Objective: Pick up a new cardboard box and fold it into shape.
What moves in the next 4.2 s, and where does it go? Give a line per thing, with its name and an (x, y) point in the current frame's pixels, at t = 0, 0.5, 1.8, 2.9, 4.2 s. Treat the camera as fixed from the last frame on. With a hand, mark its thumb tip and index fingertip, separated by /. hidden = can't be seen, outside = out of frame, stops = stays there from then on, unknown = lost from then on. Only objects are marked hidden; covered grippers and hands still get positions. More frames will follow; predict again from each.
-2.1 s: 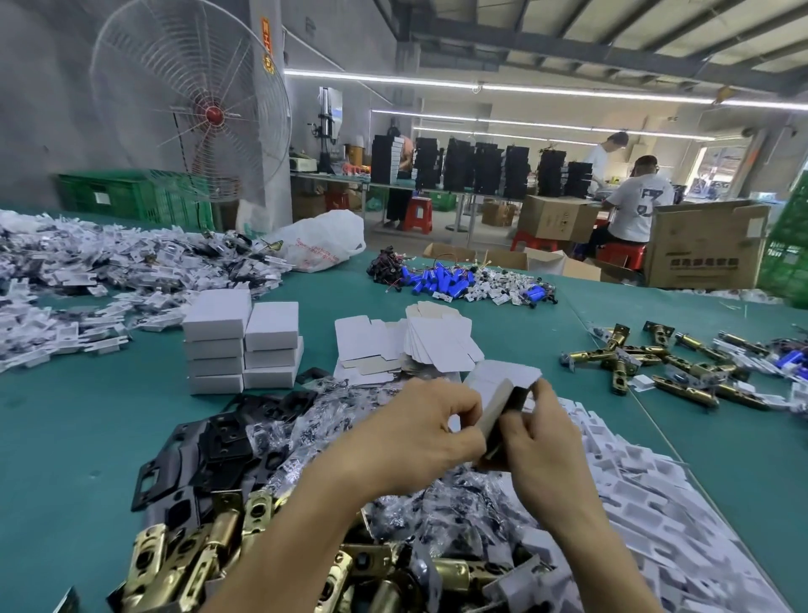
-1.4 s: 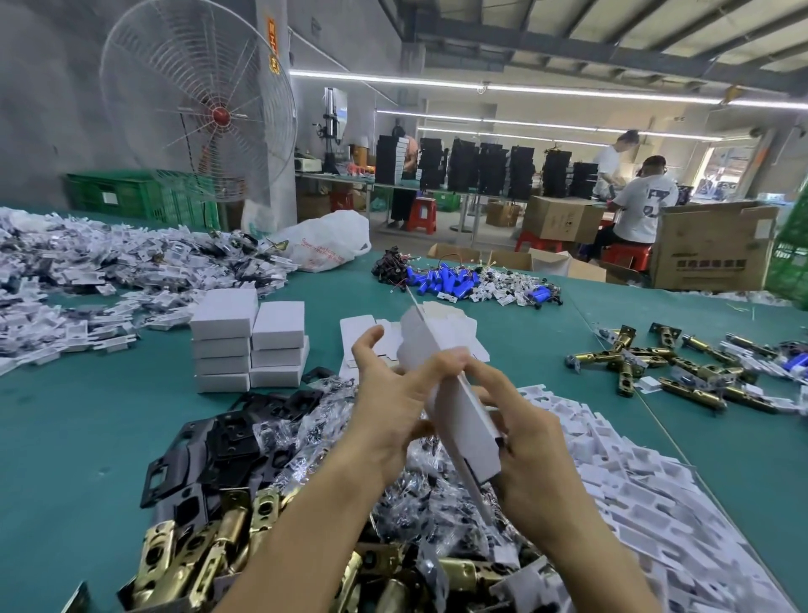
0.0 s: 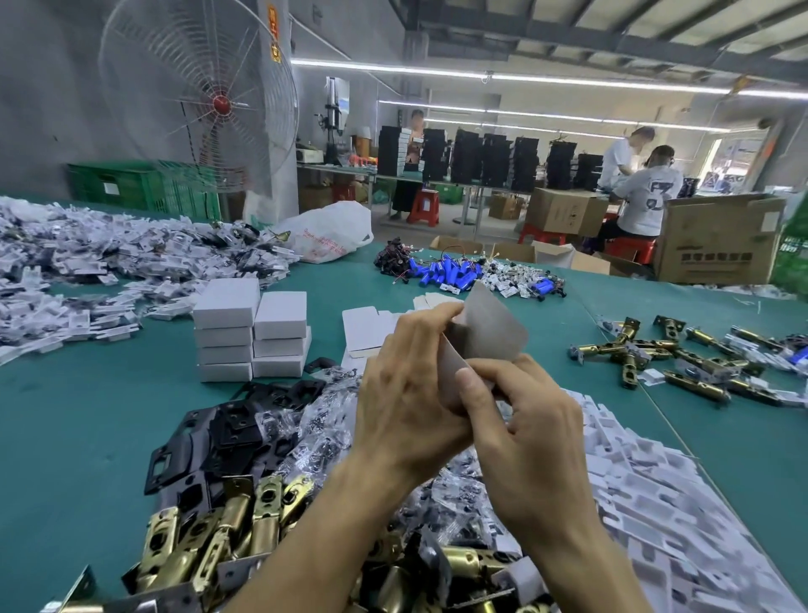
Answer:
white cardboard box: (467, 354) (474, 368) (453, 373) (438, 376) (411, 351)
left hand: (487, 384)/(461, 305) (497, 404)/(469, 329) (479, 410)/(452, 316) (472, 384)/(446, 334) (415, 291)/(456, 331)
right hand: (461, 374)/(447, 382) (504, 346)/(523, 302) (469, 368)/(472, 344) (442, 392)/(440, 361) (433, 404)/(428, 337)

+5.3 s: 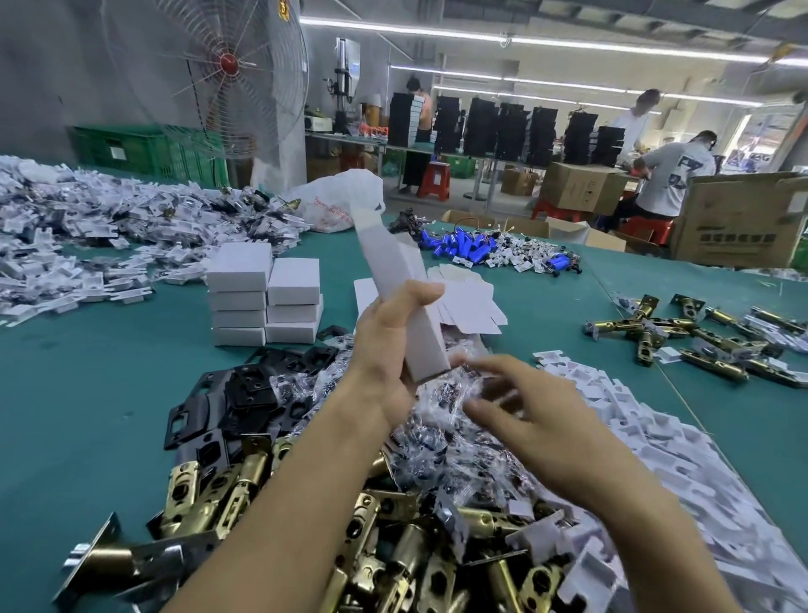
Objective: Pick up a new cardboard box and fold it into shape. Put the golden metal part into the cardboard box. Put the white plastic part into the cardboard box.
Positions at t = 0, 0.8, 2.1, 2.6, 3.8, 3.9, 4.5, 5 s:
white cardboard box: (410, 310) (435, 293) (537, 385) (540, 367) (469, 290) (474, 296) (483, 308) (525, 346)
golden metal latch: hidden (520, 399) (602, 338) (563, 316) hidden hidden hidden hidden
white plastic part: hidden hidden hidden hidden hidden hidden (546, 377) (584, 315)
left hand: (450, 292)/(442, 294) (446, 284)/(442, 281) (528, 425)/(542, 387) (538, 399)/(560, 357) (513, 331)/(501, 297) (510, 335)/(505, 303) (512, 338)/(500, 313) (540, 387)/(539, 355)
right hand: (456, 397)/(453, 359) (509, 377)/(500, 374) (574, 362)/(573, 289) (562, 327)/(571, 314) (540, 444)/(534, 445) (527, 441)/(518, 442) (538, 381)/(536, 389) (586, 321)/(582, 300)

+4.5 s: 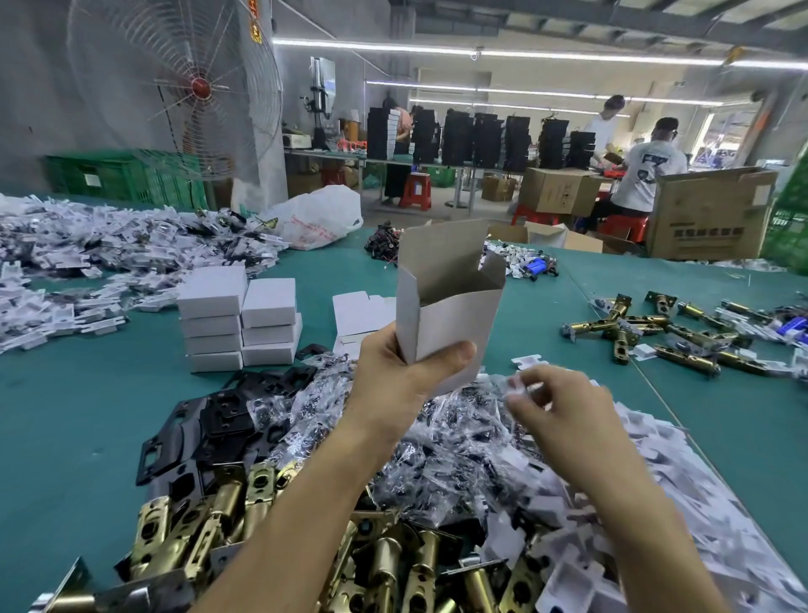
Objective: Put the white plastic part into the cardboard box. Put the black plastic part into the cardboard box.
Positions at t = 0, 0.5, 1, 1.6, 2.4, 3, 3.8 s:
white cardboard box: (447, 322) (491, 357) (481, 343) (462, 317) (494, 350) (502, 363) (420, 319)
white plastic part: (518, 384) (535, 326) (544, 310) (594, 264) (554, 310) hidden hidden
left hand: (475, 351)/(464, 326) (506, 397)/(504, 365) (500, 382)/(502, 357) (481, 349)/(460, 336) (494, 371)/(495, 358) (495, 390)/(506, 390) (435, 322)/(418, 309)
right hand: (510, 389)/(508, 397) (537, 332)/(531, 312) (554, 334)/(552, 348) (592, 300)/(627, 262) (567, 311)/(574, 283) (552, 347)/(525, 373) (490, 362)/(489, 335)

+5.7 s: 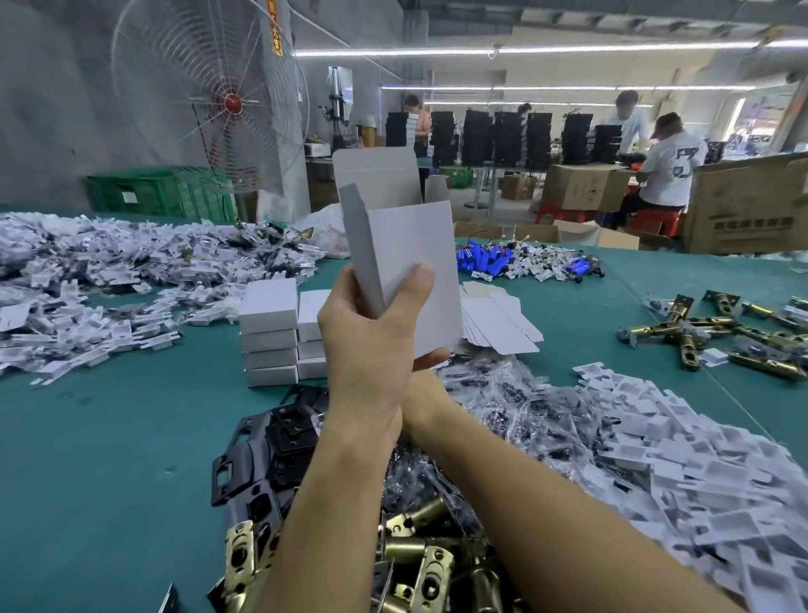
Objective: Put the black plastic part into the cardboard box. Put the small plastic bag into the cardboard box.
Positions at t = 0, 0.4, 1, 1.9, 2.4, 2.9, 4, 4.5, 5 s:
white cardboard box: (404, 265) (398, 262) (427, 281) (438, 288) (493, 341) (526, 356) (508, 345) (496, 344) (459, 296)
black plastic plate: hidden (433, 405) (502, 382) (492, 443) (565, 261) (547, 301) (527, 294) hidden hidden
left hand: (427, 262)/(403, 257) (419, 257)/(395, 250) (445, 281)/(425, 269) (459, 284)/(438, 270) (505, 355)/(490, 325) (530, 380)/(537, 348) (536, 382)/(520, 347) (524, 362)/(506, 334) (498, 304)/(469, 287)

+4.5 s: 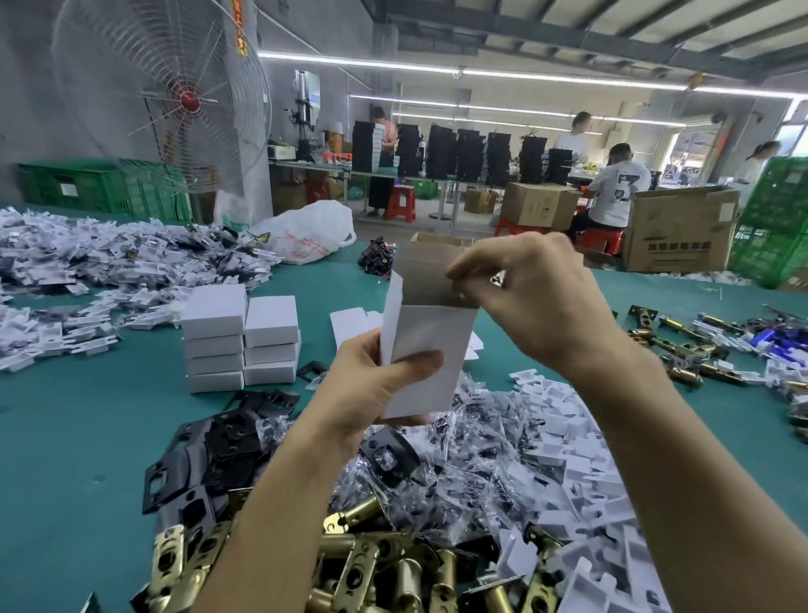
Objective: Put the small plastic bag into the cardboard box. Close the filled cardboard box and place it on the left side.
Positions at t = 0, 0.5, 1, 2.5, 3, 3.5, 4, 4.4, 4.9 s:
white cardboard box: (424, 351) (389, 307) (432, 355) (459, 405) (464, 430) (469, 434) (469, 435) (467, 435) (463, 427)
left hand: (445, 367)/(435, 342) (422, 315)/(401, 299) (452, 382)/(437, 348) (468, 381)/(462, 359) (464, 398)/(455, 372) (462, 412)/(459, 401) (457, 382)/(450, 372) (457, 401)/(448, 389) (459, 381)/(464, 364)
right hand: (460, 278)/(444, 272) (420, 453)/(432, 428) (477, 272)/(473, 250) (492, 372)/(485, 363) (489, 406)/(479, 396) (490, 381)/(479, 378) (480, 390)/(483, 382) (482, 406)/(482, 392) (481, 400)/(479, 380)

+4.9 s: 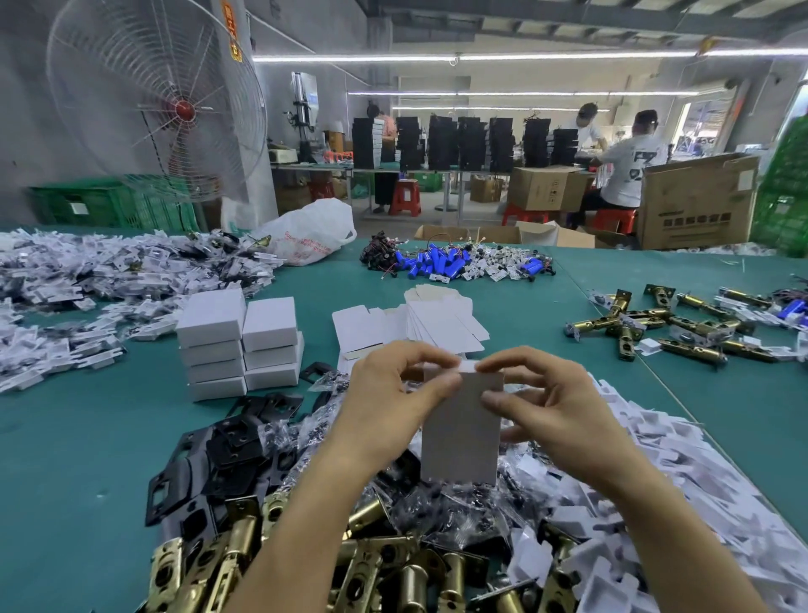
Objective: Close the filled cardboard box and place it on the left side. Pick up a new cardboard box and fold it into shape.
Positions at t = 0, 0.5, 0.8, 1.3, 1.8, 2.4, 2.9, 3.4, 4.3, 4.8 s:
white cardboard box: (461, 425) (429, 351) (447, 359) (391, 317) (282, 306) (269, 308) stops
white cardboard box: (448, 324) (448, 324) (448, 324) (448, 324) (448, 324) (448, 324) (453, 323) (452, 308) (486, 359) (425, 354)
left hand: (459, 375)/(461, 357) (397, 312)/(386, 324) (418, 310)/(402, 340) (364, 317)/(354, 331) (281, 302)/(255, 314) (295, 325)/(266, 343) (447, 359)/(458, 324) (445, 315)/(452, 309) (484, 380)/(475, 393) (441, 306)/(398, 330)
right hand: (483, 394)/(479, 373) (472, 352)/(478, 326) (483, 366)/(474, 365) (478, 359)/(486, 329) (465, 375)/(452, 371) (461, 401)/(453, 399) (469, 417)/(463, 417) (478, 403)/(476, 391) (503, 360)/(481, 350) (445, 396)/(433, 354)

